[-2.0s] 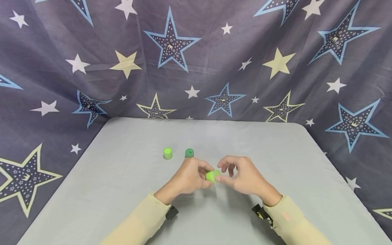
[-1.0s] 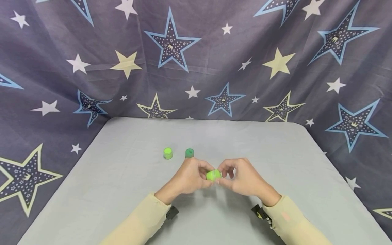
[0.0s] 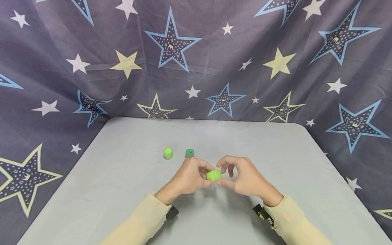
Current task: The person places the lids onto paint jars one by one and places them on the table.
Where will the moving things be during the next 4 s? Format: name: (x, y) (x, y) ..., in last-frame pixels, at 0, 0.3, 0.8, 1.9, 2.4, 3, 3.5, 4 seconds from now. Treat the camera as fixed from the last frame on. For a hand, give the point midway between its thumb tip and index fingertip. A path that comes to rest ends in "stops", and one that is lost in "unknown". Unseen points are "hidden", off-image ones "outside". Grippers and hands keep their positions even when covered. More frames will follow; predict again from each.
lime green paint jar: (211, 176) (211, 175) (211, 176) (210, 172) (207, 169) (192, 161) (182, 160) (179, 166)
lime green jar lid: (218, 175) (218, 175) (218, 175) (216, 171) (210, 167) (193, 159) (182, 157) (179, 163)
left hand: (210, 179) (210, 179) (210, 179) (208, 175) (204, 170) (189, 162) (179, 162) (175, 166)
right hand: (211, 176) (212, 177) (212, 178) (213, 166) (214, 162) (217, 163) (220, 164) (220, 165)

